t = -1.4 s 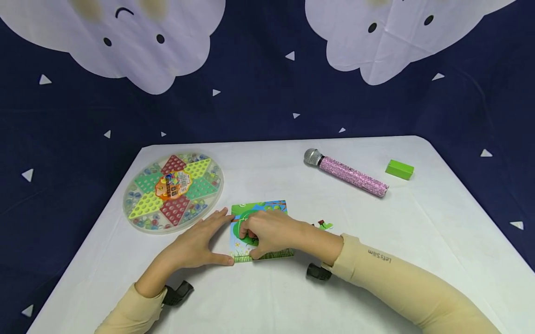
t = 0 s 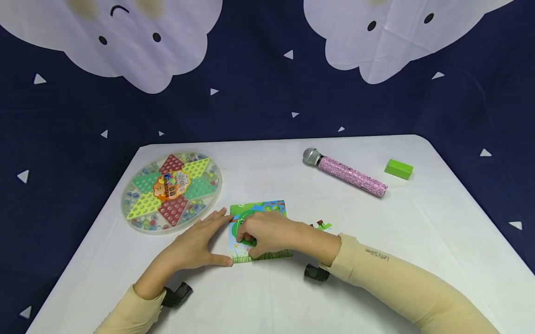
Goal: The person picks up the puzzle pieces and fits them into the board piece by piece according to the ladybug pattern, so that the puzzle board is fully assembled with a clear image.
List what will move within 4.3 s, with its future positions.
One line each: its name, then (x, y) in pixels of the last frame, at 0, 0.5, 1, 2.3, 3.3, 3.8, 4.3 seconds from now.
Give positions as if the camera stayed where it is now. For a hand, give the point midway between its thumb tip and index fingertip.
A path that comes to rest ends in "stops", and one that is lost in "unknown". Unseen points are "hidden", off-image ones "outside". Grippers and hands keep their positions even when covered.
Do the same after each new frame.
right hand: (246, 250) (246, 251) (241, 251) (313, 224) (322, 233) stops

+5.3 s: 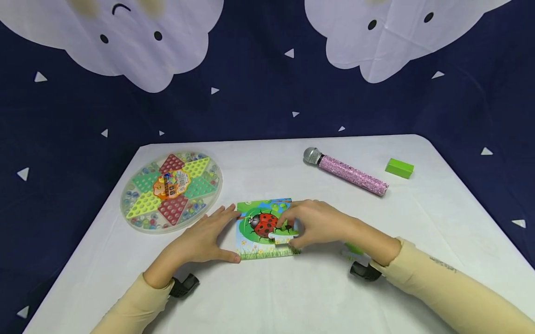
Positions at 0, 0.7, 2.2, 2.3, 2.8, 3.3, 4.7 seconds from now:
red and green puzzle piece: (283, 237) (269, 243) stops
right hand: (285, 237) (273, 246) (270, 247) (271, 246) (298, 230) (331, 230) (354, 256)

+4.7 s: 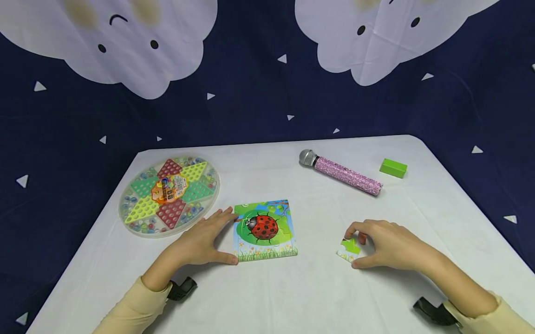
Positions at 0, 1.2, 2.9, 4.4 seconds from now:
green corner puzzle piece: (349, 250) (347, 247) (305, 235) (285, 241)
right hand: (349, 255) (349, 252) (311, 235) (288, 244)

